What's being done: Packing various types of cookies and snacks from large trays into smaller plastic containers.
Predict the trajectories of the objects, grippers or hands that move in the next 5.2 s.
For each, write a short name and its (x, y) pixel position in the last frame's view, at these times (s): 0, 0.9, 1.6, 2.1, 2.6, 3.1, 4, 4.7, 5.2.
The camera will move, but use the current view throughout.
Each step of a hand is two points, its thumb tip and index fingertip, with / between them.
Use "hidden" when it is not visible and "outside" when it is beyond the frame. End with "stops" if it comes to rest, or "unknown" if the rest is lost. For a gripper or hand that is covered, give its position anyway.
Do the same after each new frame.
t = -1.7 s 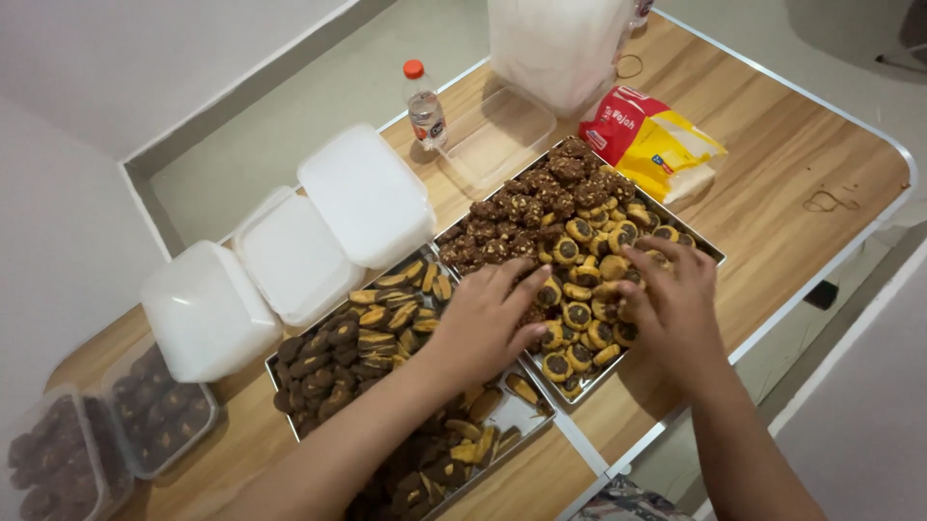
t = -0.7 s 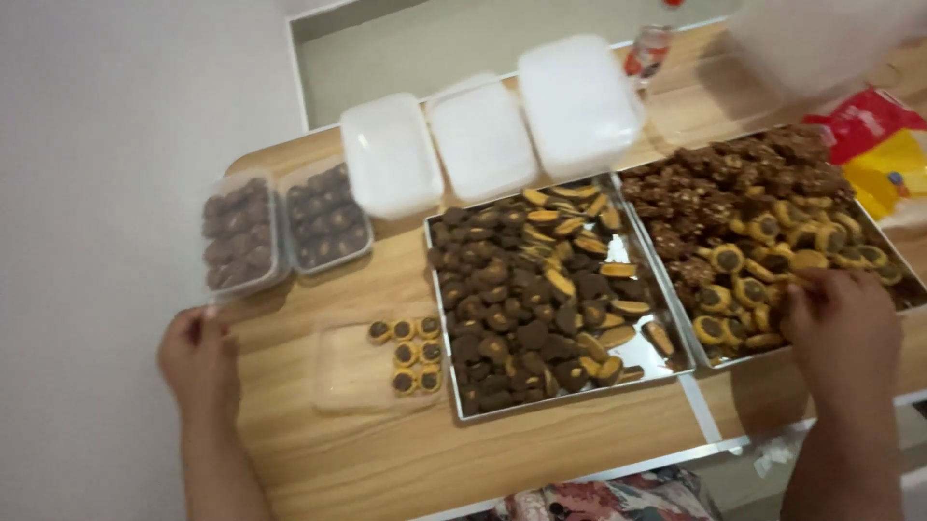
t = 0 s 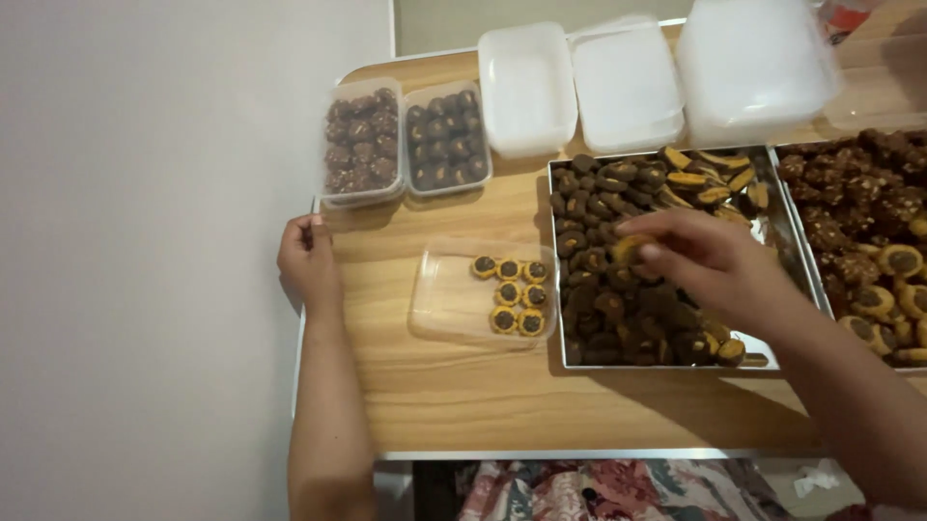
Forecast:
round yellow cookie with chocolate center: (630, 250) (478, 287) stops
oblong chocolate and yellow cookie: hidden hidden hidden hidden hidden hidden (901, 234) (849, 219) (765, 237)
left hand: (317, 221)/(323, 222) (320, 210)/(327, 211) (319, 210)/(327, 212) (314, 216)/(322, 219) (325, 220)/(324, 224) (331, 225)/(330, 223) (341, 224)/(341, 223) (342, 223)/(344, 224) (347, 225)/(350, 223)
right hand: (646, 252)/(626, 234) (492, 302)/(474, 285) (511, 267)/(495, 256) (759, 174)/(738, 152) (723, 212)/(723, 185) (729, 223)/(723, 189) outside/(861, 226) (829, 234)/(898, 220) (733, 239)/(745, 223)

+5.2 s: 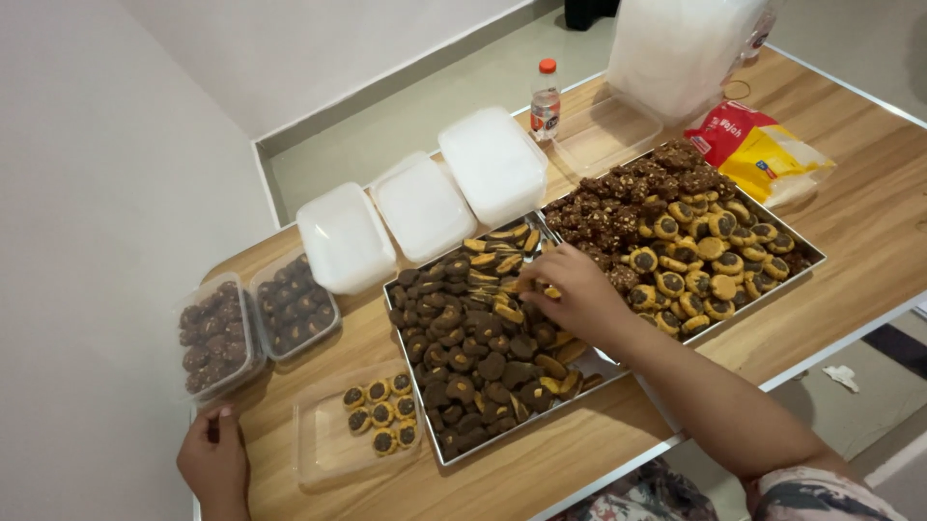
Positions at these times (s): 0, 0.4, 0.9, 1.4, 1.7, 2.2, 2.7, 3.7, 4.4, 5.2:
chocolate nut cluster cookie: hidden hidden hidden (624, 230) (598, 231) (597, 250) (566, 272) hidden hidden hidden
left hand: (225, 412)/(230, 408) (229, 412)/(235, 407) (230, 411)/(235, 407) (232, 411)/(237, 406) (231, 412)/(237, 408) (230, 413)/(235, 407) (229, 411)/(234, 407) (210, 420)/(210, 417) (445, 328)/(433, 300) (438, 332)/(416, 308)
right hand: (520, 298)/(520, 284) (551, 271)/(548, 260) (652, 233)/(612, 201) (637, 241)/(623, 223) (598, 244)/(596, 226) (609, 266)/(601, 238) (573, 288)/(580, 279) (589, 242)/(591, 222) (618, 219)/(621, 206) (630, 212)/(631, 206)

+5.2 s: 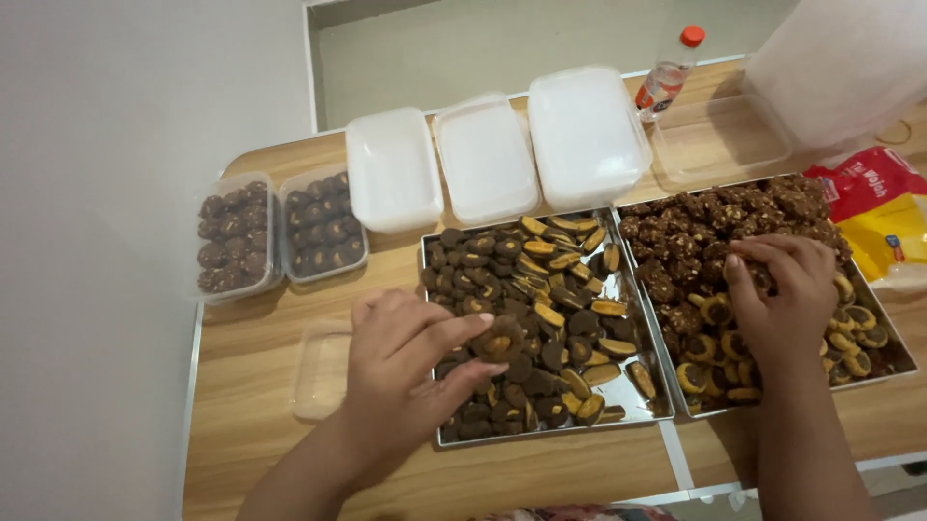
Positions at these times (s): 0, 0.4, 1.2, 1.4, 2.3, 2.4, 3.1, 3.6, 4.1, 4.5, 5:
round dark chocolate cookie with nut: (497, 342) (522, 380) (520, 361) (520, 332) hidden hidden hidden hidden hidden hidden hidden
round yellow cookie with chocolate center: hidden hidden hidden hidden hidden hidden hidden hidden (683, 293) (634, 355) (630, 446)
left hand: (505, 368)/(486, 329) (510, 399)/(524, 368) (514, 363)/(530, 354) (491, 337)/(532, 351) (578, 346)/(553, 309) (632, 336)/(613, 312) (724, 335)/(701, 297) (724, 326)/(701, 306) (704, 298)/(674, 319) (643, 354)/(611, 364) (656, 479)/(653, 423)
right hand: (734, 255)/(737, 249) (729, 254)/(732, 248) (742, 250)/(743, 248) (742, 250)/(743, 248) (856, 244)/(852, 242) outside/(916, 256) outside outside outside outside outside

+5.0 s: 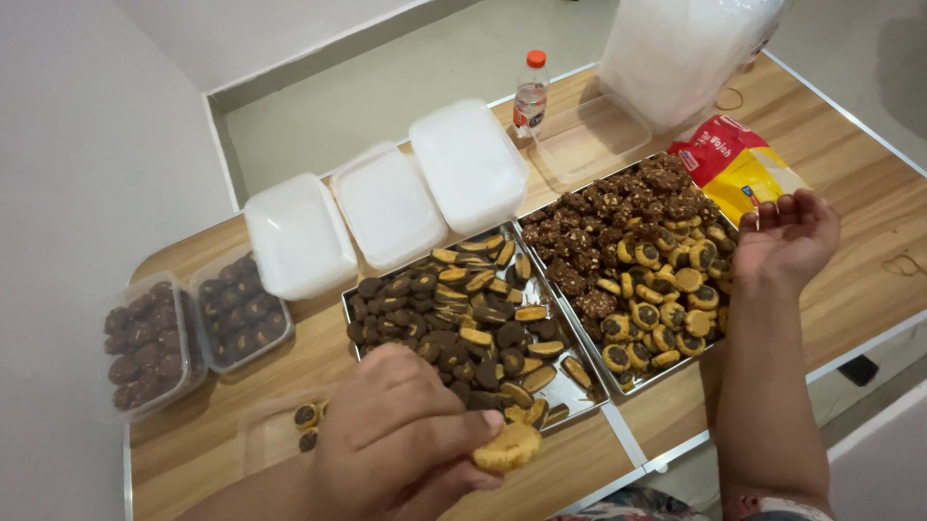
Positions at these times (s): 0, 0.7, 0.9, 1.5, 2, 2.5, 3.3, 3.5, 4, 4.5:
round yellow cookie with chocolate center: (505, 447) (594, 307) (624, 299) (612, 298) stops
left hand: (497, 473)/(494, 422) (600, 316)/(585, 321) (628, 301)/(608, 308) (627, 280)/(608, 274) (260, 283)/(261, 295) (151, 370)/(161, 379) (119, 408)/(117, 403) (124, 416)/(107, 408) (122, 419)/(108, 410) (134, 401)/(114, 395)
right hand: (811, 204)/(799, 199) (802, 202)/(788, 197) (802, 203)/(791, 198) (741, 196)/(741, 193) (633, 246)/(641, 218) (581, 248)/(587, 225) (645, 210)/(652, 204) (629, 224)/(638, 216) (694, 253)/(702, 245) (641, 277)/(653, 262)

